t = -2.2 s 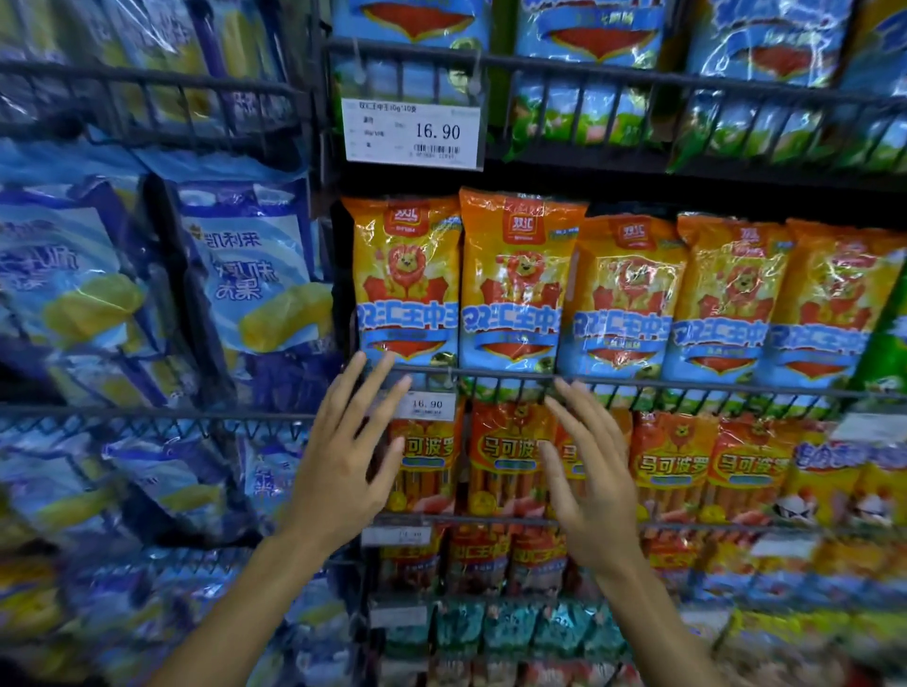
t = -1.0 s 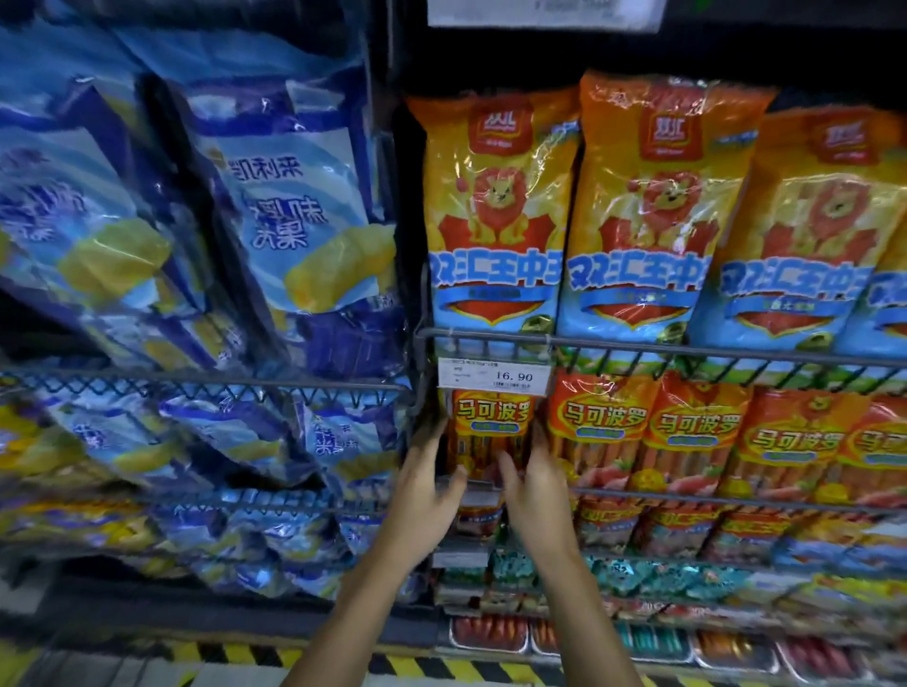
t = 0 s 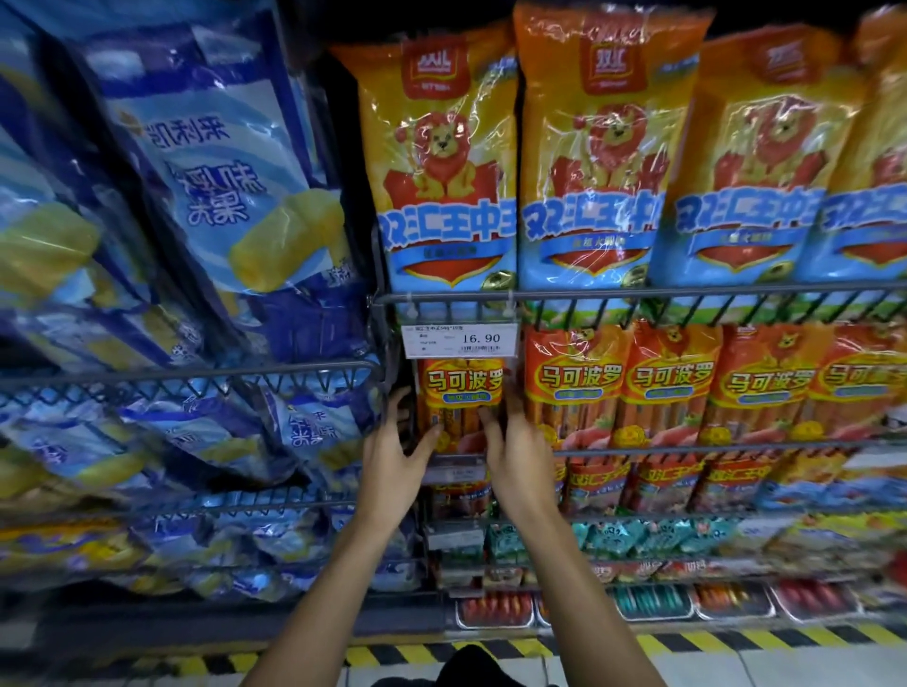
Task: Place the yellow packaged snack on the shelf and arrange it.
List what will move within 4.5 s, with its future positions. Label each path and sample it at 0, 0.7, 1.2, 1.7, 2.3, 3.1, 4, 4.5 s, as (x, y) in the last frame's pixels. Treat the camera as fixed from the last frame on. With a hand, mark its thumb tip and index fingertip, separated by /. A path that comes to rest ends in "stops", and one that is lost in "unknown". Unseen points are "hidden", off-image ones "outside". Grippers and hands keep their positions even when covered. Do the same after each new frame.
orange sausage pack: (574, 390) (574, 390) (577, 384) (595, 385) (561, 385) stops
left hand: (440, 426)/(407, 385) (449, 455)/(441, 416) (551, 408)/(527, 369) (552, 413)/(541, 379) (515, 437)/(526, 386) (511, 431)/(517, 379) (518, 449)/(513, 395) (541, 461)/(532, 409)
right hand: (487, 413)/(516, 367) (586, 420)/(609, 390) (602, 415)/(634, 386) (620, 412)/(634, 387) (588, 402)/(585, 394) (592, 384)/(587, 386) (561, 436)/(598, 382) (678, 455)/(707, 412)

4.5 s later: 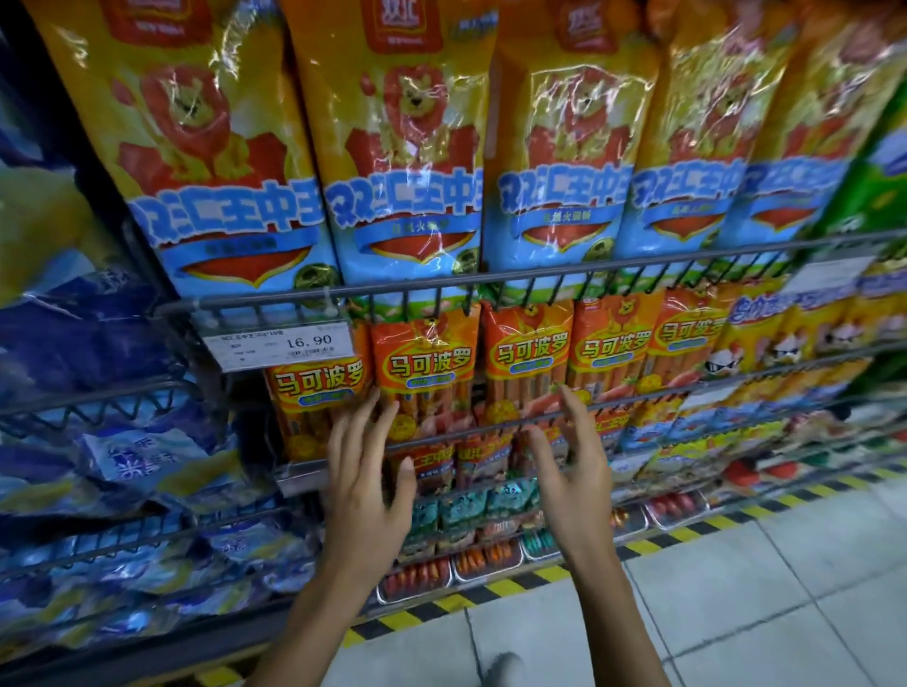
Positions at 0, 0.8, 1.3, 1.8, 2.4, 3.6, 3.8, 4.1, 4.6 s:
left hand: (407, 454)/(396, 402) (505, 404)/(489, 382) (503, 383)/(483, 369) (500, 383)/(474, 359) (492, 431)/(476, 378) (485, 436)/(480, 376) (487, 431)/(481, 376) (502, 406)/(488, 350) (512, 418)/(509, 364)
right hand: (535, 429)/(559, 384) (591, 388)/(589, 353) (561, 389)/(577, 356) (550, 393)/(573, 358) (530, 403)/(562, 373) (544, 377)/(542, 367) (546, 385)/(553, 354) (525, 393)/(551, 336) (583, 405)/(604, 356)

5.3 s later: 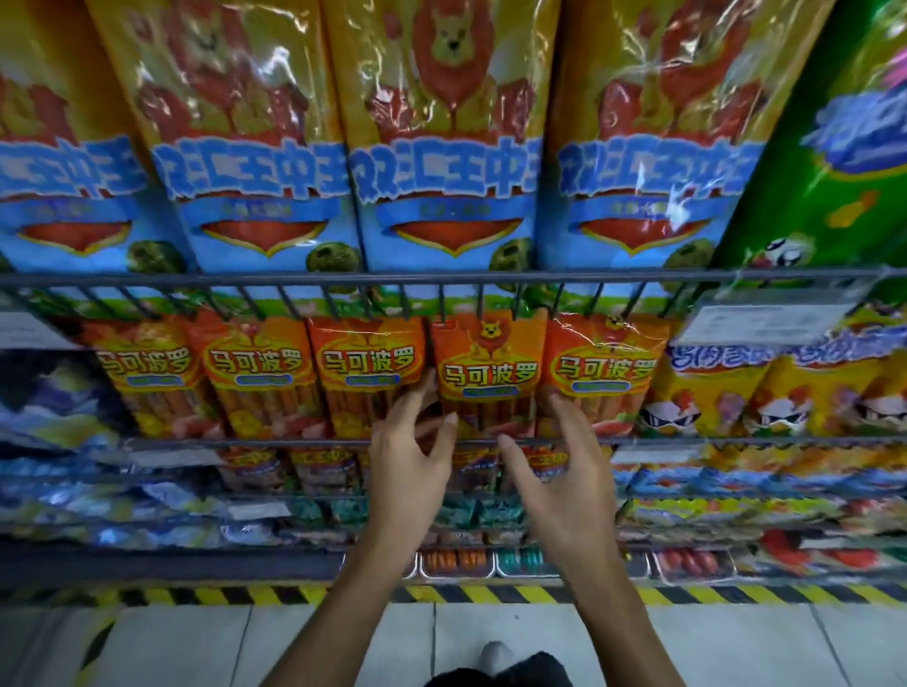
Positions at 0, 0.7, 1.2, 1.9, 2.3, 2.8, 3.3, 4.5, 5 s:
left hand: (456, 416)/(433, 366) (443, 394)/(427, 364) (439, 396)/(425, 366) (460, 419)/(459, 357) (480, 411)/(477, 343) (529, 461)/(539, 393) (549, 450)/(554, 378) (662, 440)/(675, 370) (717, 447)/(732, 382)
right hand: (502, 438)/(542, 387) (487, 435)/(533, 387) (522, 401)/(529, 385) (508, 423)/(529, 369) (487, 417)/(515, 354) (584, 468)/(642, 411) (576, 468)/(631, 397) (719, 470)/(760, 396) (770, 468)/(771, 396)

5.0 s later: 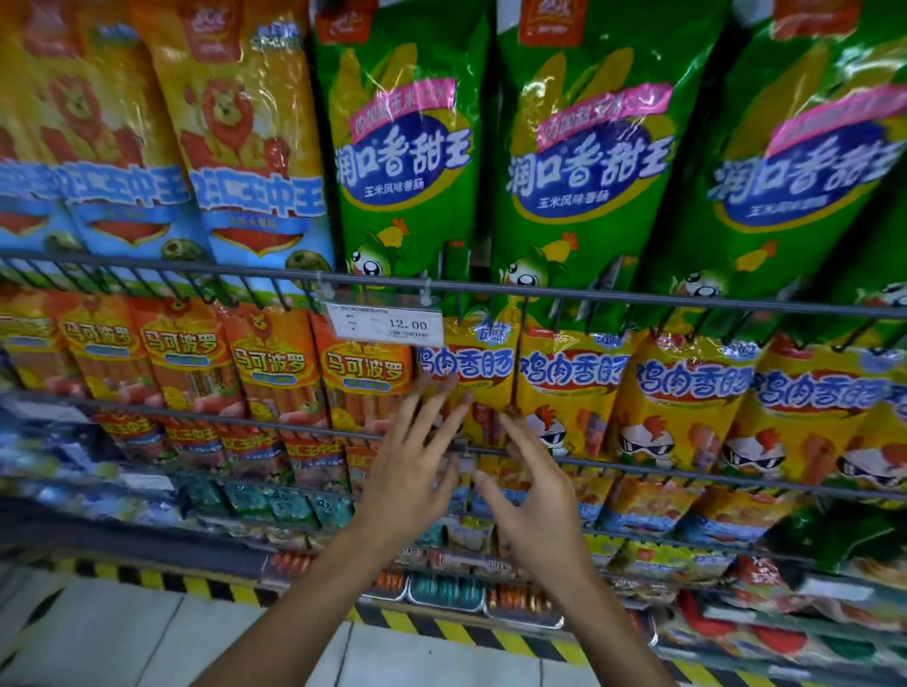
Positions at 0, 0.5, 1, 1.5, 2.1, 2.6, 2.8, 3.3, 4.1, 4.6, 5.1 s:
left hand: (460, 453)/(466, 391) (499, 445)/(517, 393) (527, 448)/(551, 381) (596, 469)/(618, 422) (621, 474)/(669, 423) (625, 492)/(670, 426) (650, 491)/(681, 434) (790, 490)/(829, 427) outside (874, 467)/outside (879, 472)/outside
right hand: (472, 470)/(500, 408) (519, 453)/(559, 390) (528, 460)/(565, 393) (684, 458)/(732, 415) (739, 429)/(742, 415) (740, 425)/(742, 417) (755, 436)/(754, 420) (890, 471)/outside outside outside outside

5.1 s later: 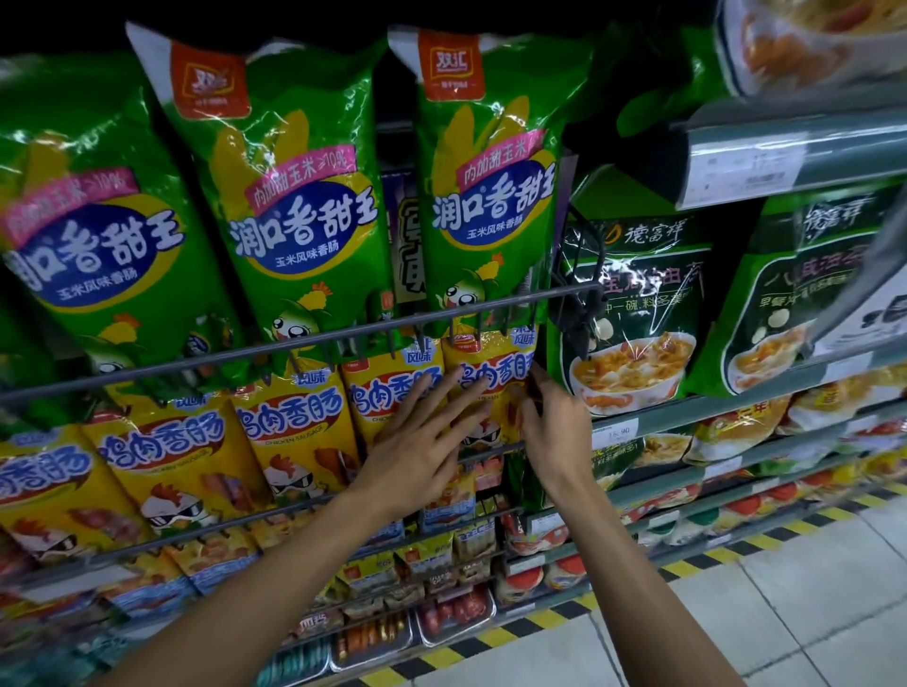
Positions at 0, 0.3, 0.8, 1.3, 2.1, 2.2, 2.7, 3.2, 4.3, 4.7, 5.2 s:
yellow and blue snack pack: (517, 474) (517, 474) (517, 474) (517, 474) (434, 495) (436, 495) (452, 486) (470, 482) (478, 488) stops
yellow and blue snack pack: (448, 501) (448, 501) (448, 501) (448, 501) (448, 501) (448, 501) (448, 501) (448, 501) (448, 501) (369, 518) (373, 515)
left hand: (461, 443)/(486, 395) (462, 448)/(487, 396) (469, 427)/(490, 369) (453, 486)/(460, 429) (448, 540)/(414, 503) (446, 529)/(408, 499) (449, 518)/(420, 482) (464, 523)/(443, 491) (419, 563)/(401, 532) (359, 563)/(328, 532) (357, 563)/(342, 527)
right hand: (526, 388)/(524, 355) (530, 393)/(530, 364) (499, 402)/(523, 346) (514, 483)/(522, 436) (463, 510)/(470, 493) (465, 507)/(475, 503) (485, 492)/(483, 489) (496, 507)/(499, 497) (496, 536)/(491, 520) (407, 539)/(419, 511) (399, 520)/(403, 540)

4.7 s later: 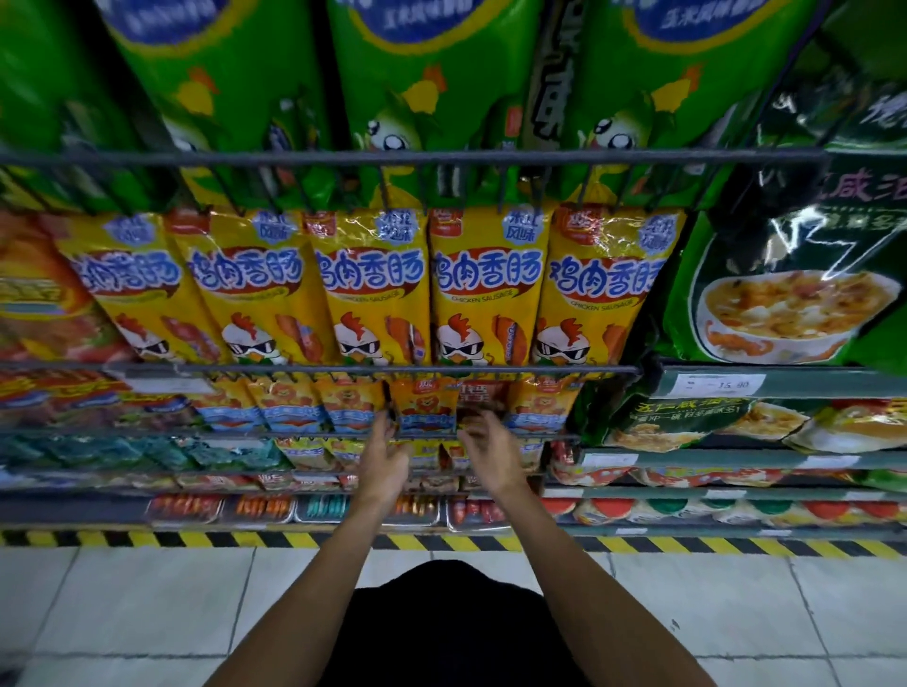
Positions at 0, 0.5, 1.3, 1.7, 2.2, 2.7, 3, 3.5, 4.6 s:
yellow and blue snack pack: (425, 405) (390, 396) (443, 398) (447, 399) (452, 402) stops
yellow and blue snack pack: (353, 404) (353, 404) (353, 404) (353, 404) (353, 404) (353, 404) (353, 403) (360, 403) (375, 405)
left hand: (410, 441)/(386, 405) (408, 440)/(399, 405) (442, 443)/(427, 408) (440, 437)/(419, 406) (441, 439)/(423, 401) (351, 433)/(338, 417) (337, 434)/(321, 406) (345, 424)/(333, 395) (356, 446)/(343, 405)
right hand: (459, 433)/(476, 411) (455, 413)/(455, 433) (486, 415)/(485, 428) (476, 418)/(476, 436) (476, 421)/(475, 432) (411, 437)/(411, 420) (366, 422)/(397, 410) (387, 404)/(388, 418) (377, 431)/(400, 416)

